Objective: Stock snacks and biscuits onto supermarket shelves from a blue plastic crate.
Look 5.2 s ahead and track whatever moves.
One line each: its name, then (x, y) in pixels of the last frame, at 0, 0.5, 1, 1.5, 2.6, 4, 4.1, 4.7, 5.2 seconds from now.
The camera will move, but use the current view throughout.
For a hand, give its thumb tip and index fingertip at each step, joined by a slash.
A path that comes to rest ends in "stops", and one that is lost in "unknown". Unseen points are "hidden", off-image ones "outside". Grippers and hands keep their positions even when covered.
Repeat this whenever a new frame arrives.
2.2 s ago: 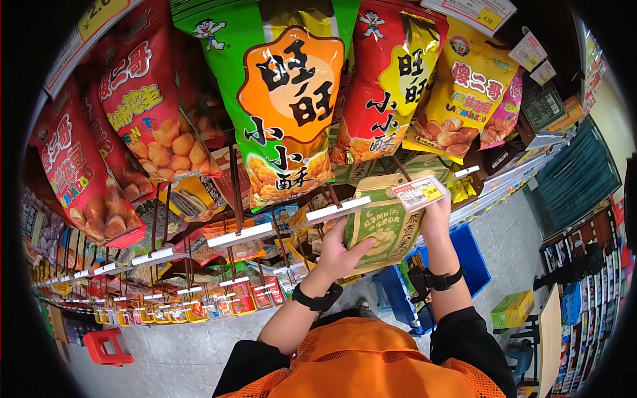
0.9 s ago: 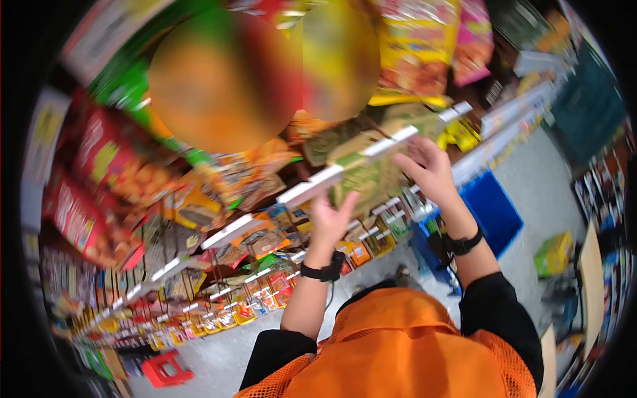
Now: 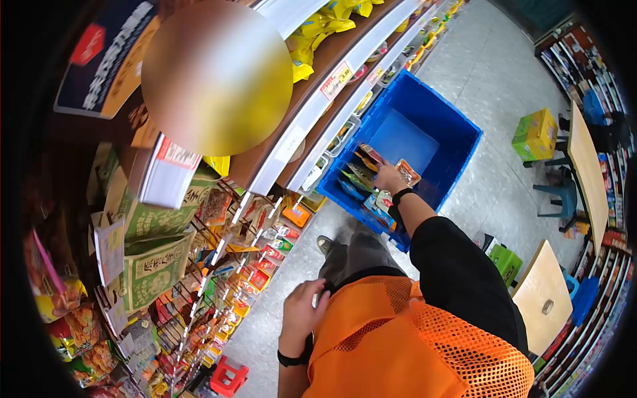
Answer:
red and tan paper seed bag: (371, 155) (378, 152) (337, 204) (200, 327) (164, 339) (147, 325) stops
orange sunflower seed bag: (364, 162) (364, 162) (364, 162) (364, 162) (364, 162) (364, 162) (364, 162) (369, 160) (364, 149)
left hand: (329, 294)/(324, 282) (331, 289)/(327, 279) (352, 251)/(306, 217) (219, 333)/(211, 323) (183, 346)/(172, 338) (207, 318)/(209, 323) (242, 312)/(239, 316) (336, 281)/(331, 275) (347, 269)/(337, 258)
right hand: (378, 178)/(380, 166) (385, 164)/(385, 159) (374, 255)/(349, 221) (216, 394)/(186, 363) (180, 343)/(168, 331) (256, 303)/(253, 283) (297, 274)/(299, 260) (383, 167)/(387, 161) (381, 159)/(386, 161)

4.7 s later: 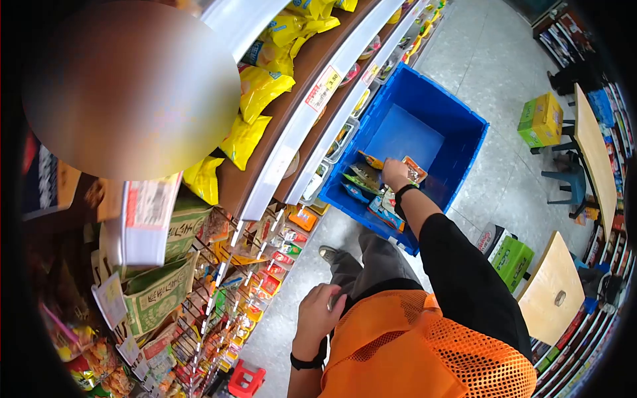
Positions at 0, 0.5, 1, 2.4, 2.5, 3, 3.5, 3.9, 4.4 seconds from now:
orange sunflower seed bag: (372, 160) (365, 151) (294, 280) (175, 372) (172, 374) (173, 370) (160, 360) stops
left hand: (342, 297)/(336, 291) (352, 285)/(342, 274) (320, 290)/(272, 271) (188, 377)/(178, 368) (183, 379)/(173, 370) (178, 369)/(167, 360) (186, 359)/(190, 365) (271, 345)/(263, 340) (312, 318)/(304, 309)
right hand: (387, 168)/(391, 160) (384, 161)/(390, 162) (301, 314)/(304, 314) (181, 374)/(178, 369) (178, 374)/(175, 370) (171, 369)/(167, 363) (220, 355)/(216, 341) (303, 285)/(309, 275) (379, 190)/(381, 184)

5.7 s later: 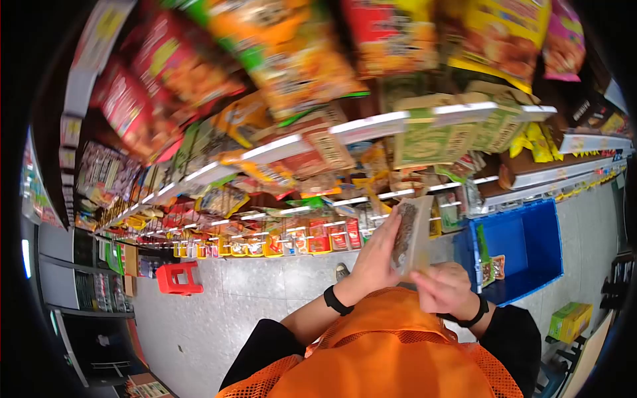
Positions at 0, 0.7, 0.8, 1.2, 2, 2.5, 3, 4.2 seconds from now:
clear bag of dark seeds: (410, 237) (227, 239) (228, 237) (223, 215) (214, 205) (218, 211) (207, 207) (217, 207)
left hand: (409, 259)/(400, 214) (238, 259)/(241, 243) (235, 257)/(239, 239) (227, 232)/(224, 219) (213, 218)/(210, 203) (212, 210)/(211, 197) (192, 183)/(191, 183) (194, 175)/(196, 184)
right hand: (424, 277)/(413, 272) (251, 243)/(254, 226) (248, 247)/(251, 235) (240, 223)/(242, 214) (231, 205)/(234, 201) (236, 206)/(238, 199) (229, 208)/(232, 201) (239, 200)/(240, 194)

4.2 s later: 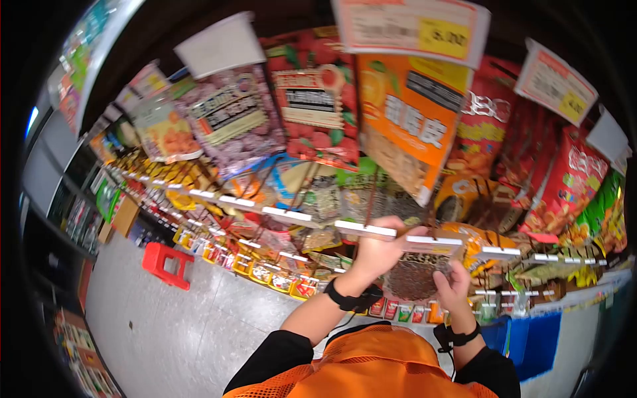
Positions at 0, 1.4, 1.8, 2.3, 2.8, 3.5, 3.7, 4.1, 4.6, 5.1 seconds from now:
clear bag of dark seeds: (416, 271) (410, 244) stops
blue pumpkin seed bag: hidden hidden hidden hidden hidden (497, 334) (498, 333) (497, 335) (537, 336) (544, 344)
bright green sunflower seed bag: hidden hidden hidden hidden (518, 338) (506, 332) (508, 332) (507, 333) (548, 341) (565, 348)
left hand: (420, 228)/(409, 237) (370, 260)/(364, 241) (377, 301)/(365, 306) (481, 356)/(473, 354) (513, 370)/(510, 368) (489, 371)/(487, 368) (490, 369)/(489, 366) (493, 367)/(492, 363) (519, 355)/(522, 345) (527, 358)/(544, 330)
right hand: (434, 271)/(436, 264) (425, 278)/(426, 269) (432, 294)/(443, 302) (498, 341)/(505, 341) (519, 353)/(518, 352) (503, 337)/(500, 340) (503, 338)/(502, 339) (503, 339)/(501, 339) (542, 341)/(541, 343) (554, 353)/(552, 356)

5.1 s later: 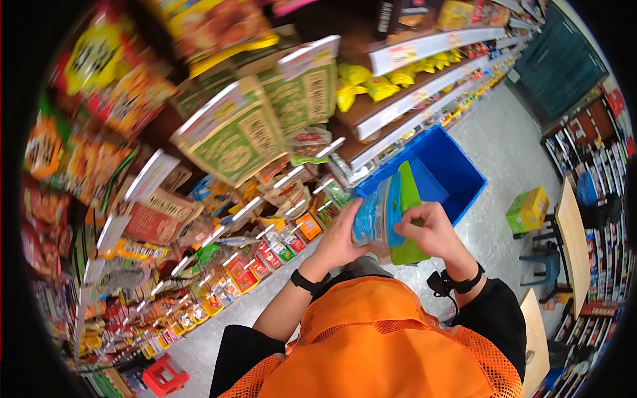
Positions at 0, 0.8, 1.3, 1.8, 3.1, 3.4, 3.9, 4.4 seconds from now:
blue pumpkin seed bag: (376, 217) (190, 308) (183, 334) (161, 360) (100, 325) (101, 327) (104, 314) (103, 313)
bright green sunflower seed bag: (406, 214) (212, 308) (219, 347) (237, 382) (137, 338) (139, 343) (135, 350) (113, 350)
left hand: (371, 245)/(361, 198) (196, 324)/(183, 299) (193, 355)/(186, 331) (173, 379)/(169, 357) (110, 337)/(106, 323) (111, 338)/(109, 327) (114, 324)/(111, 314) (140, 352)/(125, 328)
right hand: (398, 226)/(404, 228) (221, 299)/(236, 302) (225, 340)/(239, 342) (241, 373)/(254, 377) (142, 336)/(153, 342) (145, 343)/(155, 349) (140, 347)/(151, 354) (109, 360)/(105, 349)

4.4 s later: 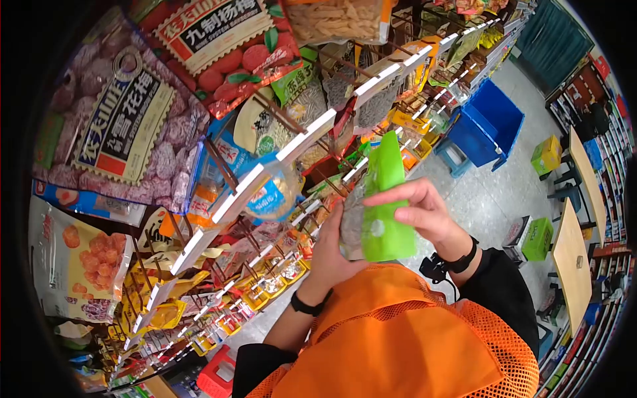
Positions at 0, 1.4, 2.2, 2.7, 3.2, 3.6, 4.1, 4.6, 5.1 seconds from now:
bright green sunflower seed bag: (378, 201) (361, 140) (364, 125) (347, 122) (362, 120) (362, 120) (362, 120) hidden hidden
left hand: (369, 236)/(340, 199) (358, 194)/(347, 179) (366, 181)/(349, 164) (346, 175)/(333, 169) (340, 171)/(315, 156) (438, 225)/(440, 212) (581, 181)/(578, 164) (593, 95)/(594, 81) (573, 70)/(571, 61)
right hand: (388, 216)/(366, 202) (383, 115)/(384, 126) (373, 103)/(391, 118) (374, 111)/(376, 115) (399, 164)/(402, 165) (464, 209)/(465, 203) (519, 246)/(519, 244) (532, 175)/(532, 173) (523, 136)/(522, 136)

